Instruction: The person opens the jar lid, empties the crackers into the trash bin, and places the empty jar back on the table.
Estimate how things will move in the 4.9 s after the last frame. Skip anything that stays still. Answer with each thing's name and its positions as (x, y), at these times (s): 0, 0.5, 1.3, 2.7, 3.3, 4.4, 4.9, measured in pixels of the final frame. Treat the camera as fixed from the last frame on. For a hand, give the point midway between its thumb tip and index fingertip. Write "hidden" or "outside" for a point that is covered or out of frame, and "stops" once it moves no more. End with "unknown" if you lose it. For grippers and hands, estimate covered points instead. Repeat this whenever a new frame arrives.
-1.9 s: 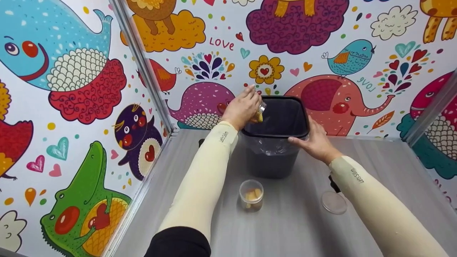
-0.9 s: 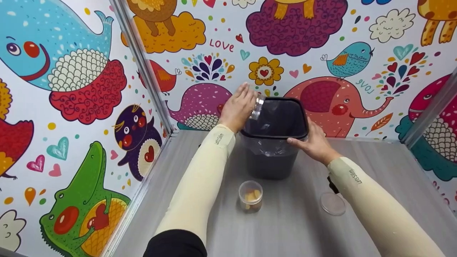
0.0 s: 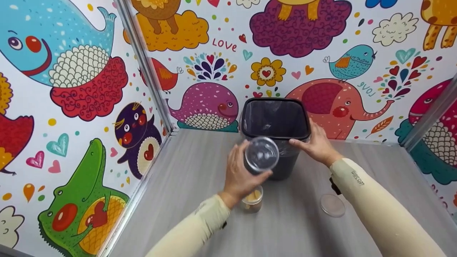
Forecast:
wide clear plastic jar: (261, 156) (284, 208) (297, 216) (295, 217) (290, 220) stops
left hand: (260, 161) (283, 213) (294, 222) (289, 221) (256, 210) (249, 205) (249, 203)

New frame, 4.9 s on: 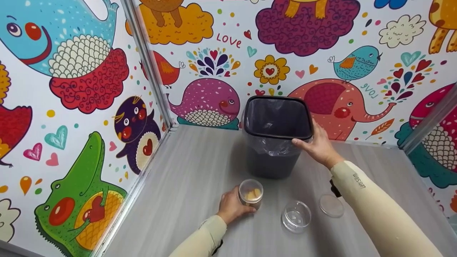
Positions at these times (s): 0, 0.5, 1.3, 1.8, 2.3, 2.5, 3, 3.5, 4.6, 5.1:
right hand: (302, 132) (301, 131) (303, 140) (297, 174) (266, 191) (260, 194) (254, 197) stops

